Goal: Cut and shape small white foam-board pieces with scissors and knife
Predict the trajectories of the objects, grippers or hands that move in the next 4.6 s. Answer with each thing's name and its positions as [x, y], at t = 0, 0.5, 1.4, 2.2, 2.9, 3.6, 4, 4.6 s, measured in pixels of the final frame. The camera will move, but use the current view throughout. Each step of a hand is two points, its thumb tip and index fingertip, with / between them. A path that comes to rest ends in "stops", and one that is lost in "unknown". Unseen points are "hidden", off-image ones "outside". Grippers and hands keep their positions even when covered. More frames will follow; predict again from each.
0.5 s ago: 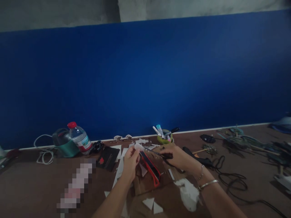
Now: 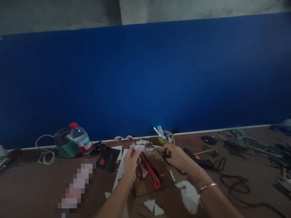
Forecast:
black-handled scissors: [162, 153] [158, 160] [152, 157] [152, 157] [153, 158] [153, 158] [153, 158] [158, 151]
rounded white foam-board piece: [140, 148] [143, 150] [143, 152] stops
left hand: [141, 149]/[139, 150] [142, 149]/[141, 148] [143, 152]/[142, 151] [144, 153]/[143, 153] [144, 153]/[144, 152] [144, 153]/[145, 153] [144, 153]/[145, 151] [143, 152]/[143, 150]
right hand: [166, 158]/[163, 154] [165, 166]/[161, 161] [153, 164]/[149, 157] [151, 165]/[149, 159] [152, 164]/[146, 155] [153, 163]/[149, 160] [154, 163]/[149, 159] [160, 156]/[158, 151]

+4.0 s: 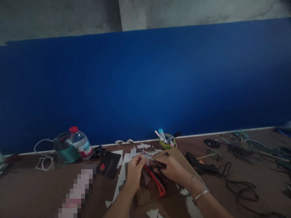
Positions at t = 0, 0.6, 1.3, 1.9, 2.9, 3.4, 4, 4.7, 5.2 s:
black-handled scissors: [156, 163] [160, 156] [161, 162] [160, 160] hidden hidden [159, 167] stops
red utility knife: [155, 180] [155, 180] [155, 180] [155, 180] [161, 169] [164, 163] [167, 161] stops
rounded white foam-board piece: [145, 159] [145, 158] [148, 156] [149, 156] [158, 166] [157, 178] [151, 174] [148, 177] [149, 177]
left hand: [145, 158]/[146, 156] [145, 157]/[144, 155] [148, 160]/[145, 150] [147, 160]/[145, 150] [157, 170]/[153, 161] [157, 184]/[155, 173] [147, 180]/[148, 170] [146, 183]/[146, 174] [146, 180]/[146, 174]
right hand: [156, 169]/[151, 165] [162, 161]/[160, 155] [168, 170]/[163, 162] [158, 162]/[155, 154] unknown

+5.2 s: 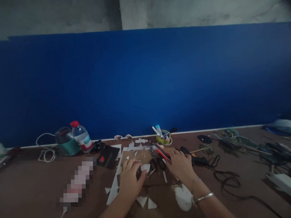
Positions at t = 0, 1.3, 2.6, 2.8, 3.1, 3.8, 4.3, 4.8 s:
black-handled scissors: [156, 159] [154, 159] [155, 154] [156, 155] [158, 154] [159, 157] [161, 157] [152, 171]
red utility knife: [163, 153] [174, 171] stops
small white foam-board strip: hidden hidden hidden hidden hidden [148, 161] [148, 160] [138, 153]
left hand: [143, 170]/[142, 165] [115, 183]/[117, 177] [110, 189]/[120, 182] [107, 189]/[119, 182] [110, 177]/[119, 174] [144, 165]/[146, 158] [142, 160]/[143, 165] [134, 156]/[137, 159]
right hand: [168, 159]/[169, 157] [159, 164]/[157, 164] [161, 160]/[156, 152] [160, 159]/[156, 152] [162, 158]/[158, 148] [153, 161]/[157, 153] [153, 160]/[158, 154] [144, 175]/[148, 174]

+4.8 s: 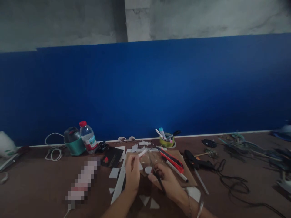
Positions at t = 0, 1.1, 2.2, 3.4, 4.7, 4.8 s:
small white foam-board strip: [142, 153] [147, 160] [147, 160] [150, 160] stops
left hand: [138, 156]/[141, 159] [146, 159]/[146, 166] [147, 159]/[147, 166] [148, 162]/[150, 163] [150, 162]/[150, 166] [151, 162]/[150, 166]
right hand: [148, 175]/[152, 175] [147, 179]/[150, 180] [147, 178]/[151, 180] [150, 173]/[152, 171] [149, 178]/[146, 167] [149, 178]/[146, 167]

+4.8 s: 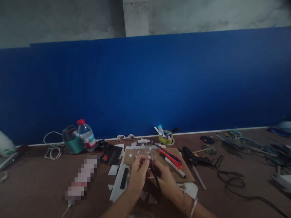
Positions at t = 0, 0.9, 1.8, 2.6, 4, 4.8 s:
right hand: [147, 175]/[145, 164] [147, 173]/[147, 172] [148, 173]/[147, 172] [148, 173]/[151, 175] stops

